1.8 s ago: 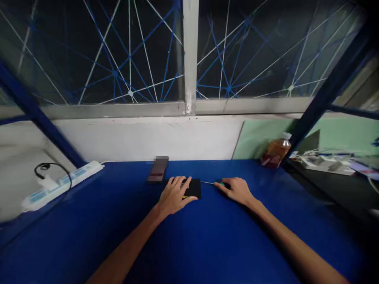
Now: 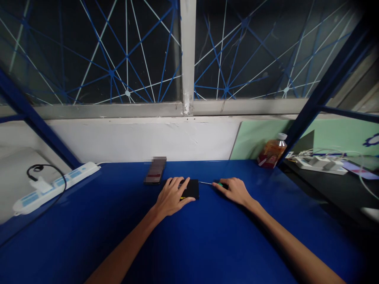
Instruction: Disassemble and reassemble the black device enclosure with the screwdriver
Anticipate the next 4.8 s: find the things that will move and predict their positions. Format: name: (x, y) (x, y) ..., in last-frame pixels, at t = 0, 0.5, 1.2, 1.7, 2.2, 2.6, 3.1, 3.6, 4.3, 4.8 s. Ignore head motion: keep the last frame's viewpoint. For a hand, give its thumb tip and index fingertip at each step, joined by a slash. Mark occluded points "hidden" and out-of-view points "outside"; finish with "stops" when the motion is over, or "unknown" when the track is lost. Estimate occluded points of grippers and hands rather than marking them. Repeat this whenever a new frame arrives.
left hand: (193, 199)/(191, 179) (194, 200)/(191, 179) (201, 208)/(197, 182) (200, 205)/(196, 182) (199, 201)/(194, 180) (199, 202)/(195, 180) (199, 205)/(195, 182) stops
right hand: (215, 183)/(222, 191) (215, 184)/(221, 190) (215, 186)/(222, 190) (215, 186)/(222, 192) (215, 184)/(222, 192) (214, 185)/(220, 192) (216, 188)/(218, 190) (216, 193)/(221, 194) stops

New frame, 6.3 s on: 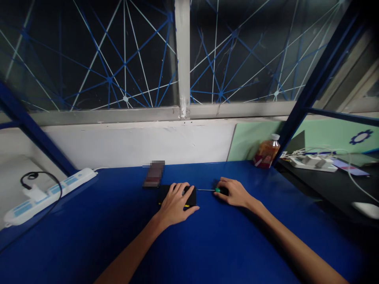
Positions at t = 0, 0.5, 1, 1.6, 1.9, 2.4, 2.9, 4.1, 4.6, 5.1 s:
left hand: (198, 207)/(196, 187) (198, 208)/(196, 188) (197, 206)/(196, 187) (197, 207)/(196, 188) (197, 206)/(196, 188) (196, 206)/(196, 187) (196, 206)/(196, 187) (203, 213)/(203, 192) (198, 209)/(199, 188) (197, 203)/(195, 185)
right hand: (217, 192)/(219, 191) (215, 194)/(218, 190) (215, 196)/(219, 191) (215, 195)/(220, 192) (214, 193)/(219, 193) (214, 196)/(218, 190) (215, 194)/(218, 189) (216, 190)/(220, 192) (219, 190)/(225, 194) (216, 198)/(224, 203)

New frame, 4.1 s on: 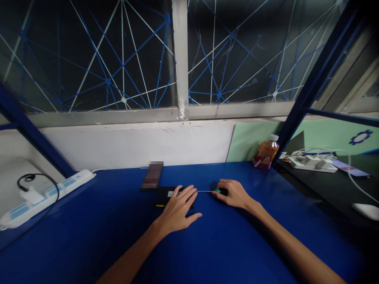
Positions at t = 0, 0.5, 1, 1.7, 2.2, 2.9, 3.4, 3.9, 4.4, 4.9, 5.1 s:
green-handled screwdriver: (216, 191) (220, 190) (215, 199) stops
left hand: (201, 215)/(201, 193) (197, 211)/(198, 190) (195, 204)/(193, 186) stops
right hand: (214, 192)/(219, 193) (218, 191)/(224, 195) (214, 200)/(223, 204) (214, 199)/(221, 205) (213, 200)/(222, 205) (215, 208)/(219, 201) (213, 199)/(222, 208) (214, 206)/(220, 203) (213, 204)/(222, 205) (213, 197)/(217, 200) (215, 205)/(220, 204)

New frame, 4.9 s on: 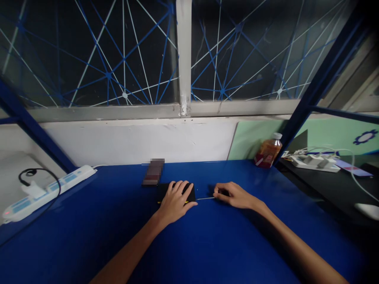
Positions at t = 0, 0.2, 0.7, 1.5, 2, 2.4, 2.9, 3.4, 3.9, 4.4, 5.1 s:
left hand: (197, 203)/(195, 185) (197, 203)/(195, 185) (195, 202)/(197, 185) (194, 201)/(198, 187) (194, 202)/(197, 187) (194, 202)/(197, 187) (194, 202)/(197, 187) (194, 202)/(197, 187) (194, 202)/(197, 187) (194, 202)/(197, 187) (194, 202)/(199, 191)
right hand: (215, 194)/(218, 197) (216, 202)/(221, 201) (215, 198)/(216, 194) (216, 199)/(219, 197) (215, 204)/(219, 197) (217, 206)/(222, 198) (216, 199)/(219, 198) (215, 206)/(220, 198) (216, 206)/(222, 200) (217, 199)/(219, 199) (216, 198)/(220, 200)

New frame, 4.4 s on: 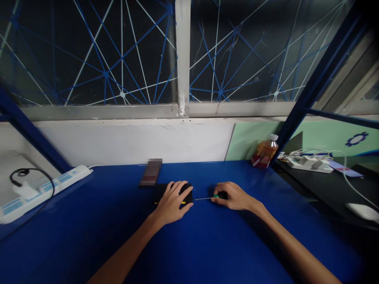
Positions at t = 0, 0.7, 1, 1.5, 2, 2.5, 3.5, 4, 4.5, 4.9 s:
black device enclosure: (174, 194) (175, 193) (174, 194) (174, 194) (179, 194) (190, 190) (181, 193) (178, 202) (176, 199) (177, 199)
green-handled screwdriver: (215, 196) (215, 197) (215, 196) (219, 191) (220, 186) (223, 183) (221, 184) (221, 186) (216, 193) (216, 193)
left hand: (191, 202)/(195, 188) (191, 202)/(197, 192) (193, 200)/(198, 198) (194, 198)/(197, 187) (191, 202)/(194, 187) (202, 197)/(204, 182) (167, 195)/(191, 183) (171, 212)/(184, 191) (176, 210)/(178, 188) (177, 210)/(179, 188)
right hand: (214, 200)/(216, 199) (213, 198)/(217, 200) (214, 198)/(218, 200) (217, 192)/(223, 196) (218, 186)/(226, 191) (221, 183)/(227, 188) (220, 184)/(227, 190) (218, 187)/(226, 192) (213, 193)/(222, 200) (213, 193)/(222, 201)

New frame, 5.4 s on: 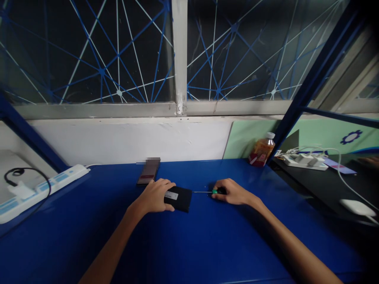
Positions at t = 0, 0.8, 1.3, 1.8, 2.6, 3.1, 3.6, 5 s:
left hand: (174, 209)/(176, 186) (174, 208)/(177, 186) (174, 208)/(176, 185) (186, 218)/(186, 186) (193, 214)/(188, 188) stops
right hand: (214, 196)/(216, 196) (212, 198)/(218, 197) (210, 190)/(215, 192) (210, 188)/(219, 198) (209, 195)/(213, 189) (211, 196)/(215, 192) (212, 191)/(216, 192) (211, 196)/(216, 193)

